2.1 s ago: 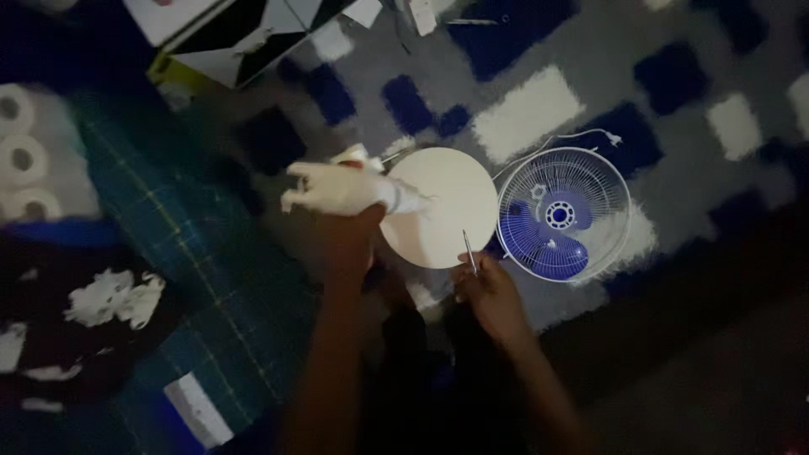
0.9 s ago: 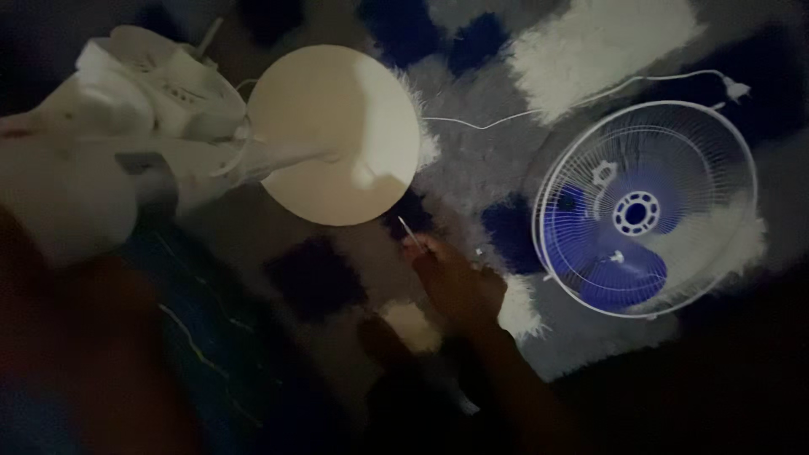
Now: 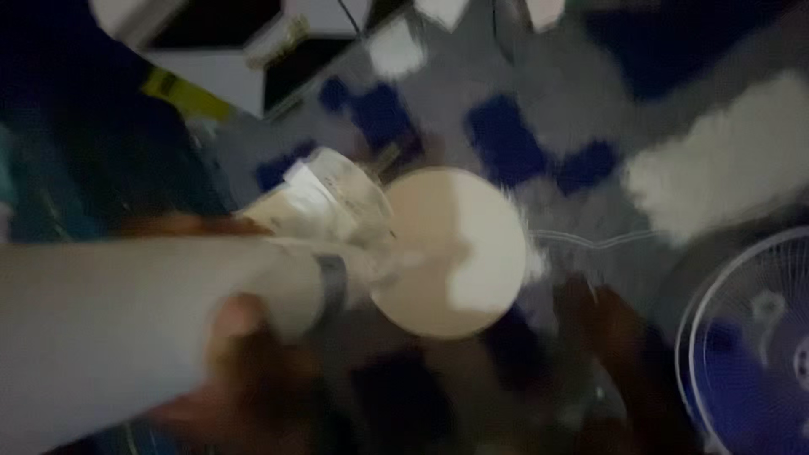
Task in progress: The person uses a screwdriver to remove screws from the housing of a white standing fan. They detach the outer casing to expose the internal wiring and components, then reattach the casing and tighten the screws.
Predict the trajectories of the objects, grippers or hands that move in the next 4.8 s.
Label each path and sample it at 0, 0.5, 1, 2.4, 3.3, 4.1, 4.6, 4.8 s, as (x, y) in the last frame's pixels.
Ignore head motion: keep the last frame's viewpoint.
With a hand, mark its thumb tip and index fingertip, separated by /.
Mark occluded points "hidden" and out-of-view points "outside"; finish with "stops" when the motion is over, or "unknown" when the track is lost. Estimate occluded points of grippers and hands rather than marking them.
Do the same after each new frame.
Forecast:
white standing fan body with round base: (297, 291) (277, 299) (242, 316) (82, 320) hidden hidden hidden hidden
clear-handled screwdriver: (558, 332) (636, 260) hidden hidden hidden hidden hidden hidden
left hand: (342, 320)/(291, 276) (353, 308)/(294, 258) (325, 323)/(245, 261) outside unknown
right hand: (575, 296)/(585, 308) (502, 250)/(520, 254) (369, 283)/(375, 260) unknown

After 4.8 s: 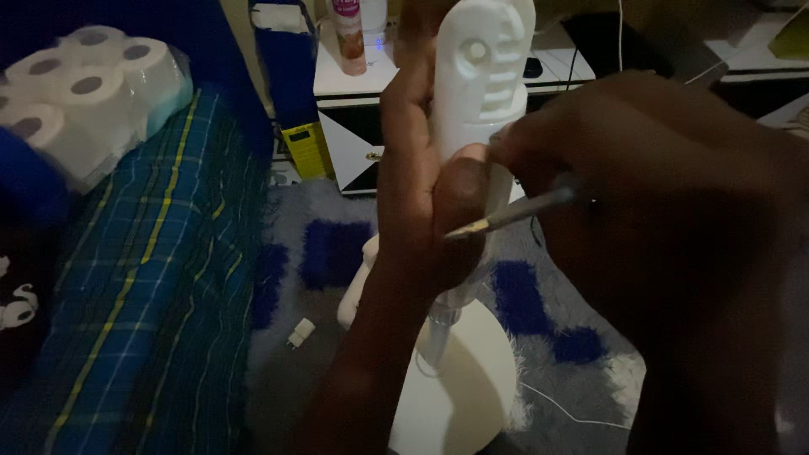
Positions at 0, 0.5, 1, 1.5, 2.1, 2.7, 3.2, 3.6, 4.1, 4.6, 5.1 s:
white standing fan body with round base: (474, 240) (459, 243) (477, 236) (480, 237) (486, 240) (484, 238) (484, 238) (486, 243) (490, 251) (482, 256) (479, 257)
clear-handled screwdriver: (550, 201) (573, 164) (575, 131) (627, 161) (646, 146) (625, 163) (616, 157) (626, 153) (620, 148) (621, 152) (616, 154)
left hand: (473, 158)/(429, 67) (476, 152)/(439, 64) (485, 148)/(446, 65) (478, 147)/(432, 68) (480, 141)/(440, 66) (473, 140)/(426, 59) (472, 138)/(432, 63) (493, 139)/(442, 65) (530, 167)/(454, 56) stops
right hand: (493, 151)/(516, 136) (509, 136)/(534, 112) (509, 148)/(557, 121) (638, 201)/(631, 136) (642, 170)/(657, 115) (636, 198)/(659, 140) (631, 181)/(632, 145) (637, 192)/(638, 157) (626, 171)/(641, 138) (649, 180)/(661, 134) (653, 183)/(660, 160)

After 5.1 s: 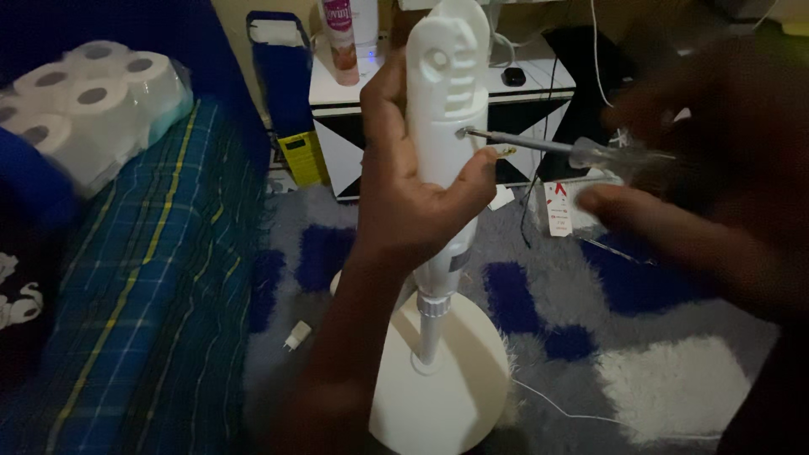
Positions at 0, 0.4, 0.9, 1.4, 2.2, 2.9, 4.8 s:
clear-handled screwdriver: (584, 154) (620, 126) (639, 124) (641, 122) (635, 124) (646, 117) hidden
small metal screw: (465, 131) (482, 131) (477, 118) (494, 112) (484, 117) (483, 108) hidden
left hand: (492, 167)/(419, 60) (496, 164)/(427, 68) (497, 153)/(419, 52) (503, 144)/(421, 34) (501, 150)/(416, 45) (500, 143)/(421, 45) unknown
right hand: (617, 181)/(627, 159) (674, 147)/(641, 166) (704, 165)/(667, 184) (718, 163)/(690, 184) (699, 164)/(686, 167) (725, 150)/(695, 148) (566, 227)/(583, 184)

